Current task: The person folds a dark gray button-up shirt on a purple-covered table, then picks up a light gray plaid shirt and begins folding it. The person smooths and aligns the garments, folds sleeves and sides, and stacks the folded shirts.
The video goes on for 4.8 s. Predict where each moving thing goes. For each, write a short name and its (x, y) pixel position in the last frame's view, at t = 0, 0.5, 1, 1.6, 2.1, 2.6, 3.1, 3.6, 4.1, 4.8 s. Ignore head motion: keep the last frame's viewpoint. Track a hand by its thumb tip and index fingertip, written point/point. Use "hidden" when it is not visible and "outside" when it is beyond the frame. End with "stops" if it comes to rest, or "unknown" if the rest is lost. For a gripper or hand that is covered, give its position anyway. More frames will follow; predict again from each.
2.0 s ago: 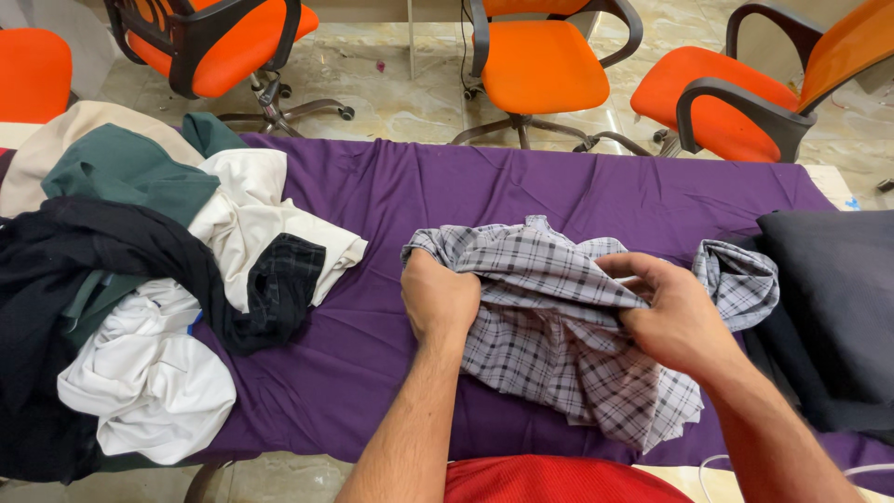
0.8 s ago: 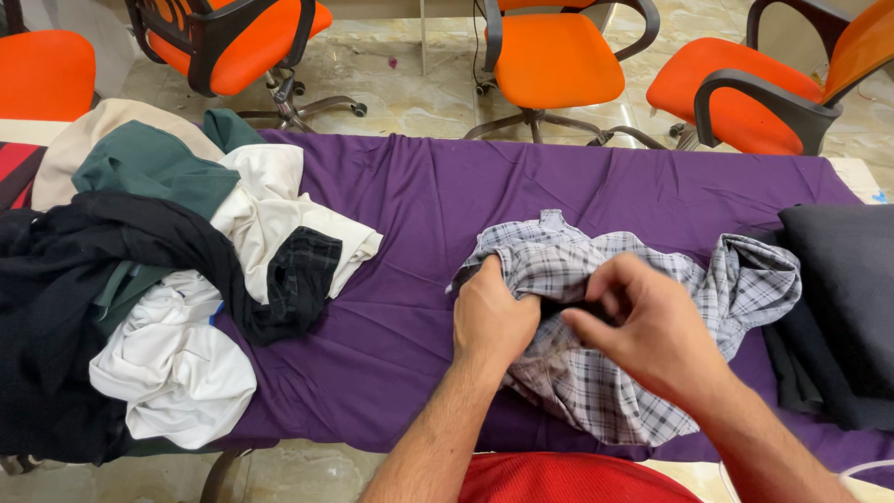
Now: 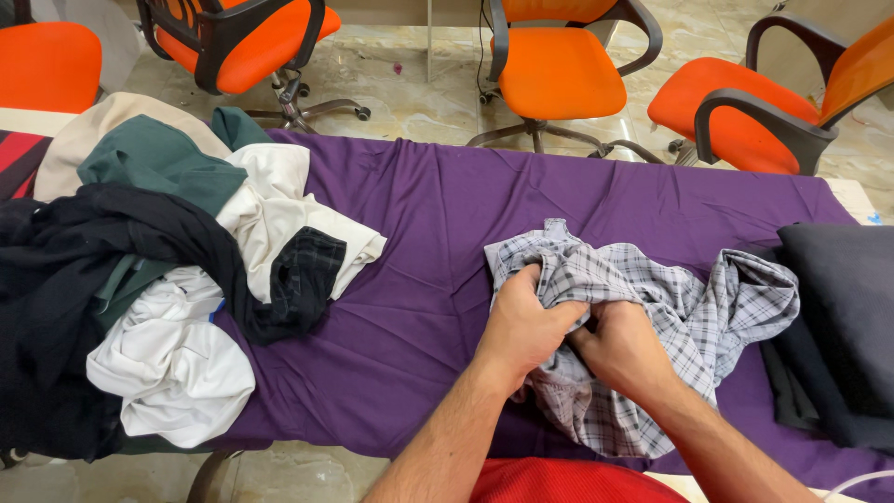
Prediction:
light gray plaid shirt: (636, 293) (598, 336) (587, 309) (600, 340) (597, 333) (595, 332) (601, 334) (613, 326) (595, 338) (603, 342)
left hand: (577, 299)/(569, 275) (547, 297)/(544, 253) (451, 255)/(398, 244) (590, 298)/(583, 279) (562, 320)/(558, 306) (569, 300)/(565, 296) (570, 320)/(564, 293) (523, 311)/(517, 301) (518, 383)/(491, 301) (545, 279)/(539, 269)
right hand: (568, 328)/(573, 315) (596, 302)/(588, 297) (680, 255)/(672, 250) (600, 298)/(603, 298) (606, 292)/(599, 290) (609, 321)/(594, 305) (619, 300)/(608, 297) (760, 244)/(726, 248) (621, 291)/(616, 286) (650, 285)/(644, 278)

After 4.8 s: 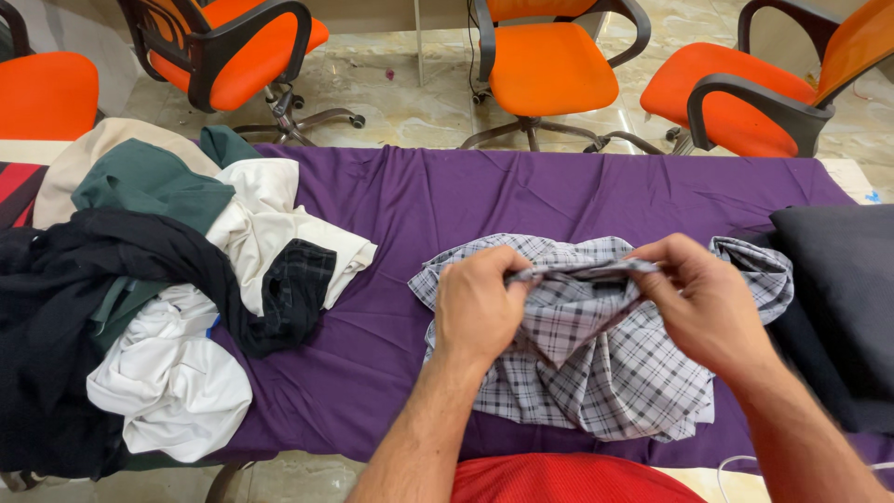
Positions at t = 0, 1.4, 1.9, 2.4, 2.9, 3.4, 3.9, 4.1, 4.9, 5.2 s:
light gray plaid shirt: (594, 333) (632, 334) (607, 337) (589, 334) (581, 329) (594, 328) (606, 345) (597, 335) (590, 330) (585, 324)
left hand: (531, 273)/(525, 264) (627, 324)/(615, 311) (569, 324)/(568, 326) (559, 288)/(556, 290) (504, 265)/(511, 268) (564, 249)/(562, 242) (585, 267)/(590, 243) (571, 273)/(571, 257) (572, 309)/(552, 305) (550, 296)/(551, 294)
right hand: (639, 273)/(634, 266) (637, 268)/(625, 283) (599, 289)/(585, 315) (589, 333)/(578, 282) (610, 299)/(605, 297) (644, 292)/(637, 246) (600, 299)/(587, 280) (609, 290)/(592, 265) (594, 293)/(579, 281) (600, 312)/(579, 265)

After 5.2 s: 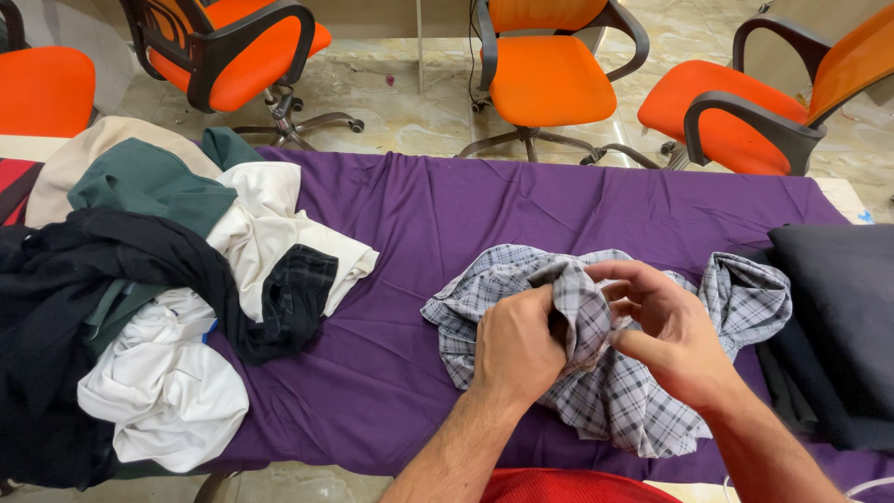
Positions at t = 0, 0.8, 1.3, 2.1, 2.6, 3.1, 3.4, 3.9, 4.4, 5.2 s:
light gray plaid shirt: (594, 342) (609, 345) (598, 348) (610, 352) (611, 352) (619, 358) (609, 360) (605, 341) (609, 344) (609, 349)
left hand: (559, 313)/(560, 311) (547, 267)/(540, 261) (516, 247)/(514, 248) (604, 317)/(590, 318) (583, 318)/(581, 289) (603, 328)/(597, 311) (579, 350)/(572, 347) (573, 288)/(565, 297) (572, 275)/(563, 279) (584, 304)/(576, 305)
right hand: (609, 331)/(588, 283) (644, 312)/(657, 250) (635, 324)/(631, 313) (628, 283)/(602, 293) (626, 293)/(600, 302) (627, 298)/(602, 305) (606, 318)/(604, 349) (605, 346)/(602, 342) (631, 350)/(619, 267) (631, 336)/(609, 300)

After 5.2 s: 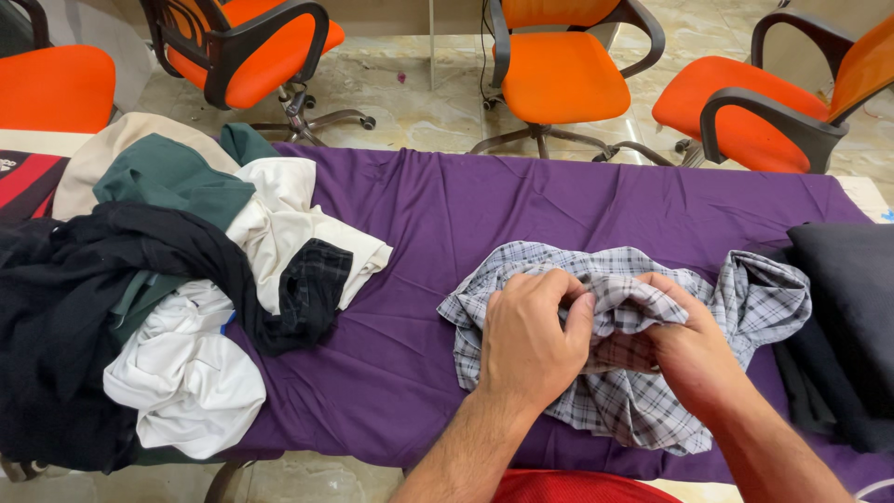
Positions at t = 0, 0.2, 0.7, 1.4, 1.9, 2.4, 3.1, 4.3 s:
left hand: (589, 297)/(581, 298) (603, 310)/(602, 279) (563, 267)/(552, 274) (587, 284)/(578, 280) (617, 304)/(607, 305) (559, 302)/(549, 283) (614, 332)/(604, 321) (621, 369)/(577, 312)
right hand: (637, 330)/(615, 294) (622, 321)/(604, 295) (637, 291)/(646, 275) (607, 308)/(595, 305) (615, 305)/(606, 309) (609, 327)/(594, 311) (632, 303)/(619, 293) (617, 339)/(593, 274)

